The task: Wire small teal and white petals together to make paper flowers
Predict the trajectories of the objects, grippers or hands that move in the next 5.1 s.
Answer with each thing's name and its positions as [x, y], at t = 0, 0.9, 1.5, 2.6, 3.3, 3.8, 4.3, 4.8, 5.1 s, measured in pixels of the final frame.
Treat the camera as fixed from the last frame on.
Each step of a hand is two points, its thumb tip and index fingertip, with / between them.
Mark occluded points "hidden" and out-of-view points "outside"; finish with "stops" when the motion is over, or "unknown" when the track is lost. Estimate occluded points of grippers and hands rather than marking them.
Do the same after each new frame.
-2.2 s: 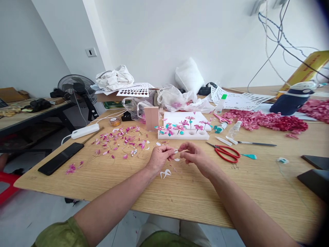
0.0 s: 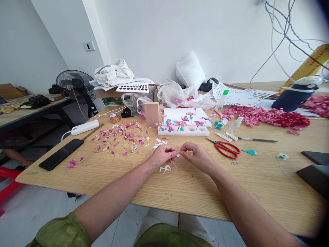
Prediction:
white paper petal on thin wire: [178, 154] [173, 149] [173, 148] [193, 159] [194, 160] [181, 153] [182, 165] [190, 172] [191, 174]
left hand: [180, 153]/[179, 156] [175, 147]/[172, 150] [175, 146]/[173, 150] [196, 157]/[193, 162] [198, 160]/[195, 165] [185, 154]/[181, 153] [184, 166]/[180, 165] [189, 171]/[186, 171] [192, 175]/[189, 175]
right hand: [182, 152]/[182, 156] [184, 149]/[179, 150] [178, 149]/[178, 155] [195, 159]/[194, 161] [195, 160]/[197, 164] [287, 241]/[279, 237] unknown

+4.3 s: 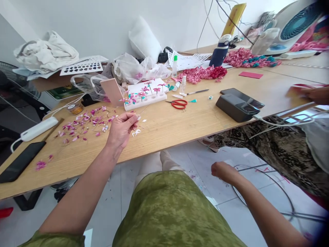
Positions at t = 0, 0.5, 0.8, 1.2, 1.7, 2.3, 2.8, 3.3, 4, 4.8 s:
white paper petal on thin wire: [139, 118] [145, 120] [145, 121] [143, 121] [148, 119] [154, 113] [143, 111] [141, 108] [146, 113] [146, 115]
thin teal thread: hidden hidden hidden hidden [200, 148] [187, 135] [194, 130] [185, 128] [171, 124] [177, 110]
left hand: [140, 118]/[138, 119] [144, 119]/[142, 121] [145, 121]/[144, 122] [144, 121]/[143, 123] [149, 117]/[148, 120] [155, 110]/[155, 115] [144, 110]/[143, 113] [142, 106]/[142, 111] [148, 110]/[148, 116] [145, 112]/[145, 117]

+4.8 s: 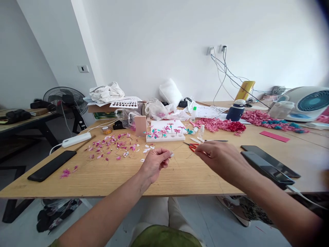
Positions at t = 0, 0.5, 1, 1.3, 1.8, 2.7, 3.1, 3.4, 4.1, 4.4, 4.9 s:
white paper petal on thin wire: [172, 155] [177, 158] [173, 157] [174, 158] [179, 172] [171, 154] [172, 155] [172, 154] [170, 155] [173, 159] [172, 157]
thin teal thread: [198, 156] [184, 153] [180, 156] [179, 158] [183, 161] [177, 157] [175, 155] [174, 155] [174, 157] [175, 158] [177, 155]
left hand: [172, 152]/[170, 156] [177, 155]/[177, 160] [174, 154]/[173, 158] [175, 156]/[174, 160] [182, 169]/[180, 171] [174, 152]/[173, 156] [174, 153]/[174, 157] [172, 152]/[173, 156] [171, 152]/[171, 156] [174, 159]/[176, 163] [171, 156]/[170, 157]
right hand: [199, 149]/[198, 154] [187, 150]/[184, 155] [182, 155]/[181, 158] [183, 157]/[181, 160] [184, 158]/[187, 165] [178, 156]/[178, 158] [173, 154]/[175, 159] [173, 154]/[175, 158] [176, 157]/[176, 161] [178, 157]/[178, 163] [178, 154]/[179, 159]

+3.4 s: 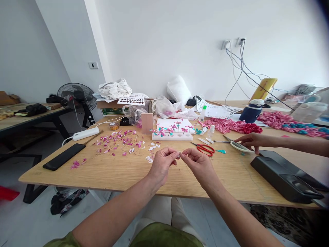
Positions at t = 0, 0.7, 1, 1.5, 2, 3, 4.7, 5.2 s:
white paper petal on thin wire: [179, 154] [178, 155] [181, 160] [180, 157] [179, 159] [182, 169] [178, 170] [173, 158]
thin teal thread: [181, 156] [182, 157] [183, 159] [185, 155] [181, 158] [186, 157] [183, 158] [178, 165]
left hand: [181, 152]/[181, 157] [179, 152]/[179, 156] [181, 160]/[184, 163] [179, 156]/[178, 157] [180, 158]/[181, 162] [185, 168]/[184, 170] [181, 167]/[181, 170] [173, 156]/[172, 158]
right hand: [180, 154]/[182, 159] [184, 157]/[183, 161] [186, 158]/[185, 164] [186, 155]/[187, 160] [185, 158]/[185, 165] [190, 155]/[191, 160] [186, 157]/[187, 163] [181, 164]/[182, 171]

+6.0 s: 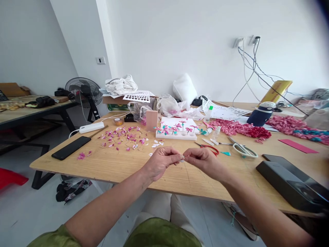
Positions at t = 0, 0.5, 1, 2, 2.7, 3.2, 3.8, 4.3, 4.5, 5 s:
white paper petal on thin wire: [182, 160] [182, 163] [180, 156] [171, 154] [176, 155] [177, 154] [178, 156] [180, 156] stops
thin teal thread: [185, 159] [183, 158] [220, 187] [228, 175] stops
left hand: [183, 158]/[183, 160] [184, 161]/[185, 165] [181, 156]/[179, 158] [171, 151]/[170, 154] [176, 153]/[176, 158] [177, 152]/[177, 157] [181, 154]/[180, 158] [175, 151]/[175, 159] [170, 153]/[166, 162] [181, 149]/[188, 159]

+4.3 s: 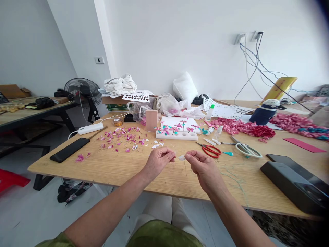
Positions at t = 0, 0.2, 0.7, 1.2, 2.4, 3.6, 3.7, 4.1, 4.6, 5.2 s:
white paper petal on thin wire: [181, 158] [184, 157] [183, 159] [183, 158] [181, 158] [182, 177] [184, 174] [178, 162] [183, 170] [181, 166]
thin teal thread: [234, 180] [234, 180] [234, 180] [234, 180] [234, 180] [187, 170] [187, 168] [231, 179] [234, 181] [234, 180]
left hand: [176, 153]/[176, 161] [170, 155]/[167, 164] [182, 152]/[190, 162] [185, 157]/[186, 161] [182, 156]/[182, 160] [184, 174]/[186, 179] [185, 174]/[186, 177] [180, 160]/[181, 163] [185, 169]/[186, 171] [182, 164]/[185, 167]
right hand: [185, 154]/[187, 158] [188, 154]/[189, 158] [185, 155]/[186, 160] [185, 156]/[187, 160] [183, 159]/[183, 163] [189, 167]/[188, 173] [188, 167]/[188, 173] [185, 169]/[183, 175] [188, 165]/[186, 171] [191, 168]/[188, 174]

